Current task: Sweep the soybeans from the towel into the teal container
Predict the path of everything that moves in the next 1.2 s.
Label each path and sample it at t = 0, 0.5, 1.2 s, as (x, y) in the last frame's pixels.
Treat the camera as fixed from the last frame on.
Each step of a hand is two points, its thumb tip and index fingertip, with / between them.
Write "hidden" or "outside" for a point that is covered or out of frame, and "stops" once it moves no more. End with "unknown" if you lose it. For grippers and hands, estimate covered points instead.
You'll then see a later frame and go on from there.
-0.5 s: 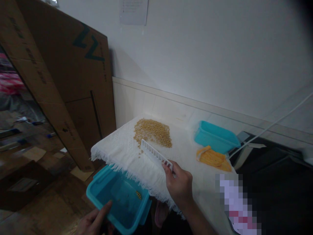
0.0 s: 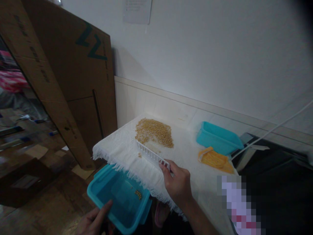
white slotted plastic scraper: (153, 156) (151, 164) (148, 179)
right hand: (163, 165)/(160, 163) (162, 170)/(158, 168) (159, 180)/(152, 178)

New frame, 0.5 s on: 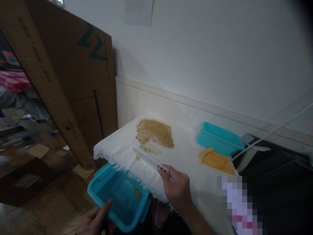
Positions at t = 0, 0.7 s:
white slotted plastic scraper: (152, 164) (149, 179)
left hand: (113, 199)/(111, 224) (110, 195)/(108, 218)
right hand: (162, 170)/(158, 169) (160, 181)/(153, 178)

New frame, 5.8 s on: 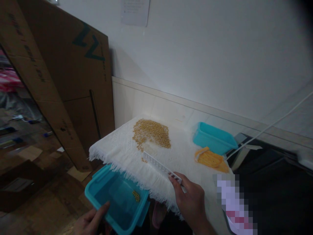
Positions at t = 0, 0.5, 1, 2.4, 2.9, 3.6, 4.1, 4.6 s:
teal plastic container: hidden hidden (116, 199) hidden hidden (114, 197) (112, 195) (112, 194)
white slotted plastic scraper: (162, 170) (162, 172) (152, 174) (160, 160) (160, 161) (154, 161) (146, 171) (157, 152)
right hand: (173, 177)/(169, 175) (175, 181)/(171, 178) (167, 183)/(162, 182) (170, 169)/(167, 166) (171, 170)/(168, 167) (165, 170)/(161, 169) (159, 177)/(155, 176) (166, 161)/(165, 160)

